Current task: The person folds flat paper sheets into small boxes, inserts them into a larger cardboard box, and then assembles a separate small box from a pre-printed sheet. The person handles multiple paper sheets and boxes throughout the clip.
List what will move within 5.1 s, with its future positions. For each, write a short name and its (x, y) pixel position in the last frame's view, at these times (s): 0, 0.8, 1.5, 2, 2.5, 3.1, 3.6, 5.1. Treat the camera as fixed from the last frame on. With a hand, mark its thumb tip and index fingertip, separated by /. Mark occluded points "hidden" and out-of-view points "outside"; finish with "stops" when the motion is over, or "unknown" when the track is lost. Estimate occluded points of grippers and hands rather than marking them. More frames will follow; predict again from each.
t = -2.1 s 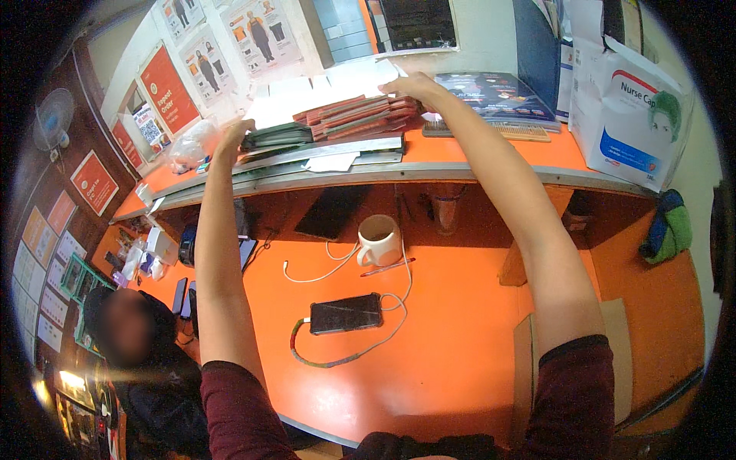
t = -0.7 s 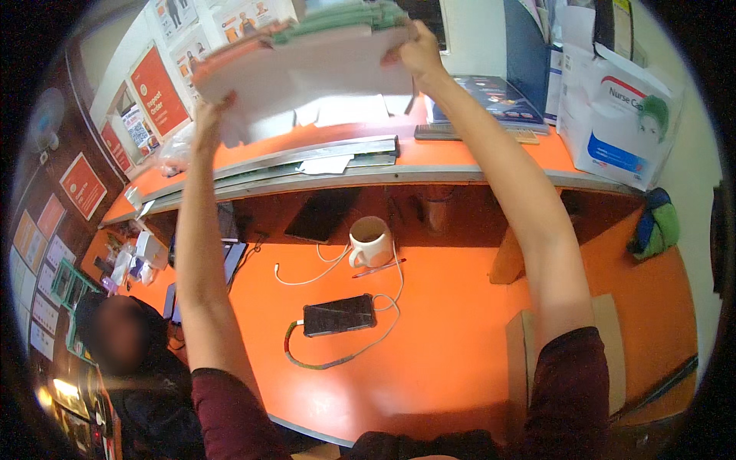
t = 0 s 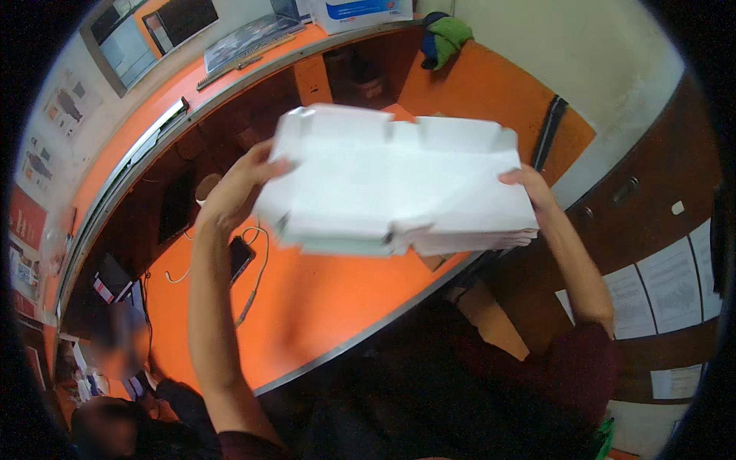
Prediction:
stack of flat paper box blanks: (397, 182) (466, 164) stops
printed yellow-orange paper box: hidden hidden hidden (467, 165) (472, 157) (484, 133) (475, 150) (188, 225)
left hand: (282, 158)/(284, 149) (297, 312)/(282, 301) (291, 387)/(273, 389) (292, 386)/(272, 387) (301, 394)/(293, 379) (358, 345)/(338, 283) (477, 235)/(480, 190) (181, 230)/(183, 233)
right hand: (499, 177)/(481, 169) (479, 318)/(472, 301) (486, 231)/(474, 182) (496, 216)/(488, 197) (496, 200)/(508, 203) (506, 147)/(519, 145) (493, 171)/(480, 158) (199, 209)/(203, 205)

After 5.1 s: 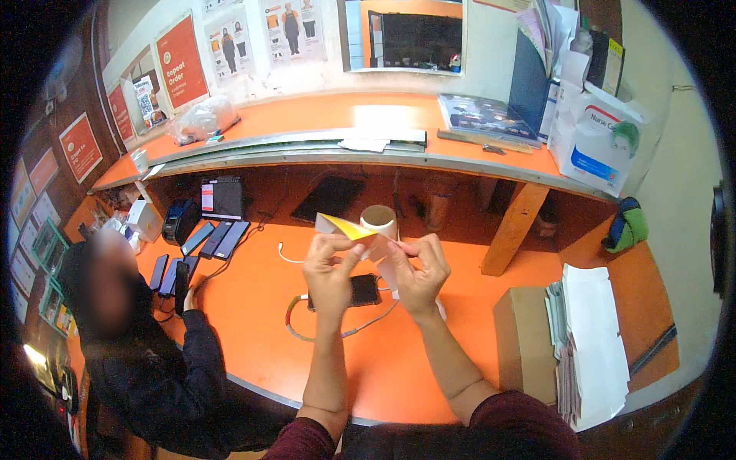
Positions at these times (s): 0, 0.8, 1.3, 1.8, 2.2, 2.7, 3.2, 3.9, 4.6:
printed yellow-orange paper box: (370, 247) (381, 251) (366, 250) (392, 275) (395, 264) (382, 264) (384, 259) (381, 245) (421, 206)
left hand: (359, 244)/(357, 248) (393, 253)/(388, 250) (393, 257)/(389, 240) (435, 290)/(411, 226) (423, 269)/(412, 229) (403, 250)/(375, 232) (391, 244)/(375, 229) (395, 249)/(393, 237) (430, 289)/(428, 256)
right hand: (391, 244)/(399, 244) (407, 248)/(405, 242) (395, 273)/(406, 240) (405, 237)/(421, 230) (430, 226)/(430, 225) (419, 255)/(416, 228) (410, 248)/(419, 233) (403, 253)/(408, 235) (429, 231)/(457, 200)

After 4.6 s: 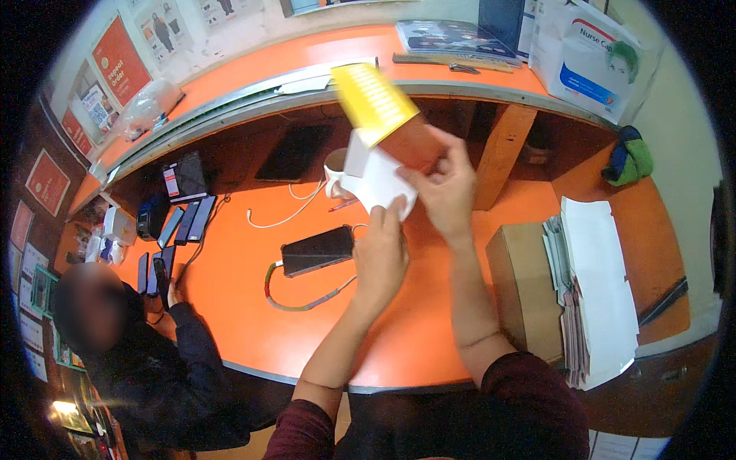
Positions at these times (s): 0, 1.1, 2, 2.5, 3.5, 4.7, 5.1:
printed yellow-orange paper box: (382, 144) (337, 175) (323, 225) (347, 187) (321, 201) (372, 201) (319, 232)
left hand: (407, 237)/(399, 200) (399, 214)/(397, 195) (376, 199)/(376, 199) (379, 197)/(381, 203) (372, 183)/(378, 180) (433, 246)/(404, 172) (299, 195)/(307, 176)
right hand: (395, 172)/(425, 130) (405, 164)/(409, 173) (384, 194)/(383, 192) (397, 180)/(400, 182) (376, 173)/(381, 176) (401, 174)/(416, 150) (351, 231)/(344, 197)

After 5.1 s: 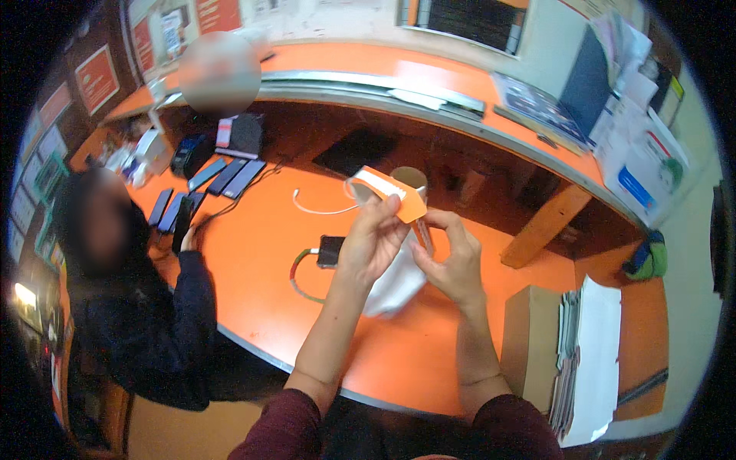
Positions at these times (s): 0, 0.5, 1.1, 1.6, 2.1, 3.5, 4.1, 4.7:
printed yellow-orange paper box: (391, 236) (418, 236) (425, 246) (403, 232) (418, 239) (441, 233) (393, 202) (383, 227)
left hand: (389, 196)/(396, 181) (428, 218)/(421, 224) (427, 216)/(419, 221) (425, 216)/(417, 223) (433, 218)/(424, 223) (472, 278)/(467, 232) (411, 208)/(401, 188) (406, 212)/(411, 199)
right hand: (418, 245)/(427, 213) (446, 221)/(450, 209) (457, 210)/(458, 220) (450, 209)/(446, 214) (452, 210)/(451, 215) (459, 220)/(465, 209) (445, 219)/(448, 210) (439, 220)/(442, 219)

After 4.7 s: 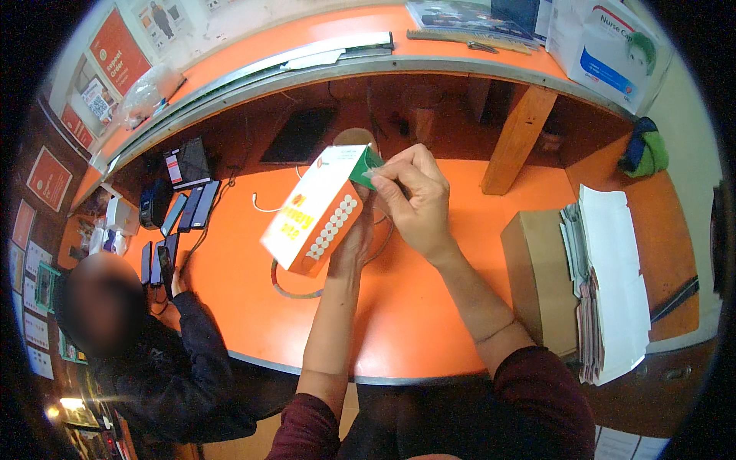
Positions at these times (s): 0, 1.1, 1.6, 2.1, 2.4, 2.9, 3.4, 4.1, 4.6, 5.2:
printed yellow-orange paper box: (325, 207) (352, 171) (327, 190) (328, 216) (339, 179) (335, 171) (322, 208) (391, 222) (386, 182) (354, 205)
left hand: (348, 181)/(351, 164) (411, 205)/(407, 174) (396, 201)/(387, 185) (366, 189)/(365, 181) (385, 184)/(365, 184) (381, 182)/(362, 178) (369, 194)/(358, 165) (366, 200)/(371, 191) (307, 173)/(316, 150) (330, 211)/(325, 154)
right hand: (379, 178)/(382, 175) (387, 170)/(395, 159) (385, 188)/(386, 146) (393, 181)/(393, 175) (392, 176)/(396, 174) (390, 167)/(397, 171) (369, 208)/(376, 168) (394, 233)/(383, 165) (385, 231)/(368, 188) (372, 248)/(377, 192)

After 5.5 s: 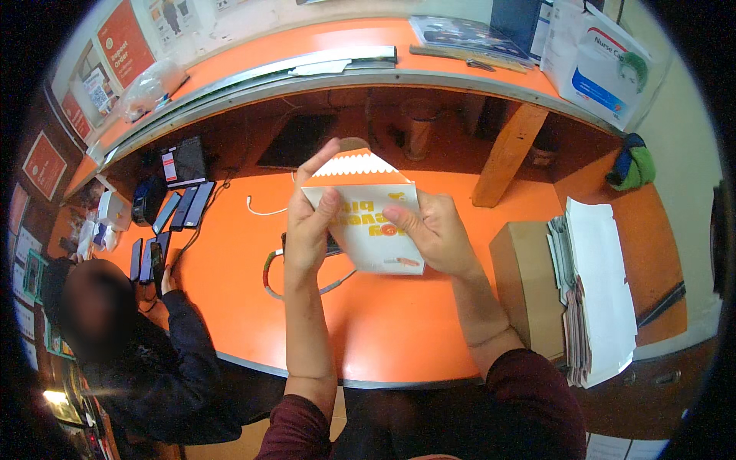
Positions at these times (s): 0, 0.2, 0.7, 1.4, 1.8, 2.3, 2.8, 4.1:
printed yellow-orange paper box: (368, 216) (371, 228) (409, 216) (373, 224) (471, 235) (444, 217) (430, 231) (404, 260)
printed paper box blank: hidden hidden hidden hidden hidden (601, 282) (601, 283) (282, 240)
left hand: (338, 192)/(340, 161) (354, 202)/(356, 183) (388, 235)/(376, 192) (370, 198)/(374, 181) (417, 199)/(397, 188) (469, 276)/(470, 223) (462, 277)/(473, 266) (316, 248)/(310, 225)
right hand: (381, 212)/(375, 193) (394, 196)/(389, 174) (438, 198)/(443, 174) (423, 194)/(435, 149) (485, 288)/(502, 258) (580, 324)/(589, 322) (603, 309)/(601, 322) (363, 236)/(396, 150)

